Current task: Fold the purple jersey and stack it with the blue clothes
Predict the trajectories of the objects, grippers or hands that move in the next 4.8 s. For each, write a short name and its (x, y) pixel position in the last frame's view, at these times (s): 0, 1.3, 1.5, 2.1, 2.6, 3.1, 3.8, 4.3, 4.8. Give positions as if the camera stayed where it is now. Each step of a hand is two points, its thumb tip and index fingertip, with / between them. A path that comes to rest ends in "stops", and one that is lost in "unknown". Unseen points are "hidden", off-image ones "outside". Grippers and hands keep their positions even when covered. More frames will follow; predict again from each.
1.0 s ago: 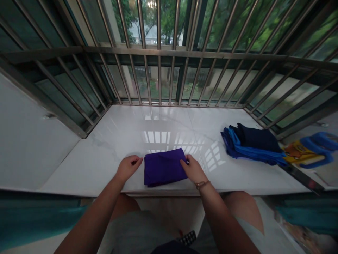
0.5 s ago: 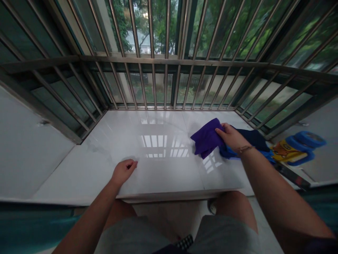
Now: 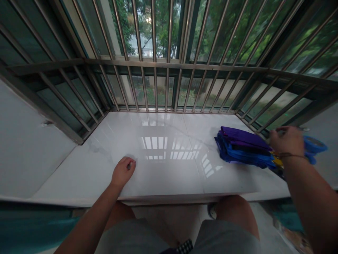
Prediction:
left hand: (135, 162)/(134, 164) (131, 151)/(123, 149) stops
right hand: (271, 126)/(276, 130) (219, 173)/(218, 172) (219, 173)/(218, 172) (220, 174)/(218, 173) (220, 174)/(218, 173) (220, 173)/(222, 166) (221, 174)/(223, 168) (225, 176)/(226, 176) (224, 176)/(226, 176)

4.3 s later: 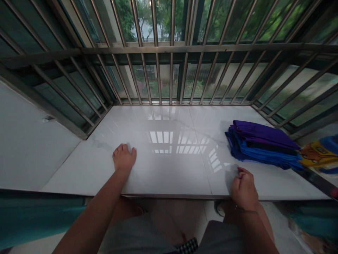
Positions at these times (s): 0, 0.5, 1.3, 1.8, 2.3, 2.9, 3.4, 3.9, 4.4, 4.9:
purple jersey: (264, 133) (264, 133) (264, 133) (264, 133) (264, 133) (262, 133) (236, 134) (183, 155) (174, 143) (172, 128)
right hand: (236, 177)/(237, 177) (236, 176)/(238, 177) (234, 175)/(236, 175) (232, 176)/(232, 174) (230, 173)/(230, 172) (238, 130)/(251, 126) (220, 136)/(220, 137) (199, 143)/(204, 136) (173, 150)/(174, 140) (172, 130)/(171, 126)

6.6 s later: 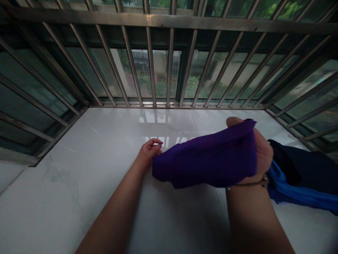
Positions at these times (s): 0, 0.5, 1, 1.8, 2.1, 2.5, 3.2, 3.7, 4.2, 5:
purple jersey: (173, 155) (178, 165) (188, 156) (163, 158) (172, 141) (169, 144) (131, 146) (98, 147) stops
dark navy garment: (305, 168) (305, 168) (305, 168) (305, 168) (305, 168) (305, 168) (305, 168) (305, 168) (305, 168) (299, 161)
stack of folded blue clothes: (293, 193) (293, 193) (293, 193) (293, 193) (293, 193) (293, 193) (293, 193) (293, 193) (293, 193) (266, 171)

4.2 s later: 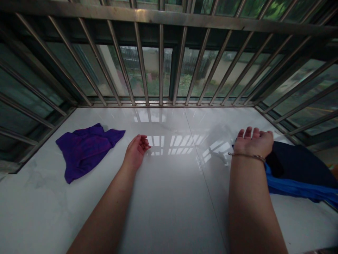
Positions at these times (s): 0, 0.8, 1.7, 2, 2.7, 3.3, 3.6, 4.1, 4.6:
dark navy garment: (298, 162) (284, 156) (262, 131) (262, 131) (157, 147) (164, 149) (167, 154) (161, 162) (159, 156)
stack of folded blue clothes: (290, 188) (254, 165) (241, 143) (261, 141) stops
left hand: (141, 135)/(145, 137) (146, 136)/(148, 139) (146, 136)/(148, 139) (146, 136)/(148, 139) (156, 146)/(153, 137) (158, 150)/(158, 145) (163, 163)/(160, 140) (152, 152)/(155, 151) (125, 136)/(128, 145)
right hand: (257, 129)/(261, 125) (258, 167)/(284, 164) (247, 138)/(265, 134) (269, 135)/(260, 137) (170, 138)/(163, 142) (174, 134)/(164, 139) (172, 136)/(166, 144) (177, 134)/(173, 138) (168, 140)/(165, 139)

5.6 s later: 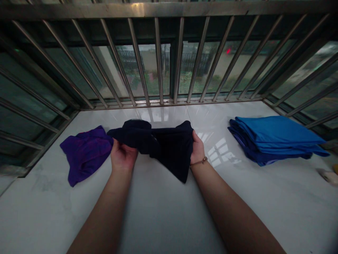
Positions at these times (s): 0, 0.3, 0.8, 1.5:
dark navy garment: (161, 145) (164, 150) (165, 152) (156, 151)
left hand: (116, 135)/(120, 130) (123, 135)/(136, 131) (164, 150)/(156, 138) unknown
right hand: (189, 130)/(178, 131) (186, 129)/(181, 129) (183, 130)/(179, 128) (187, 130)/(186, 128)

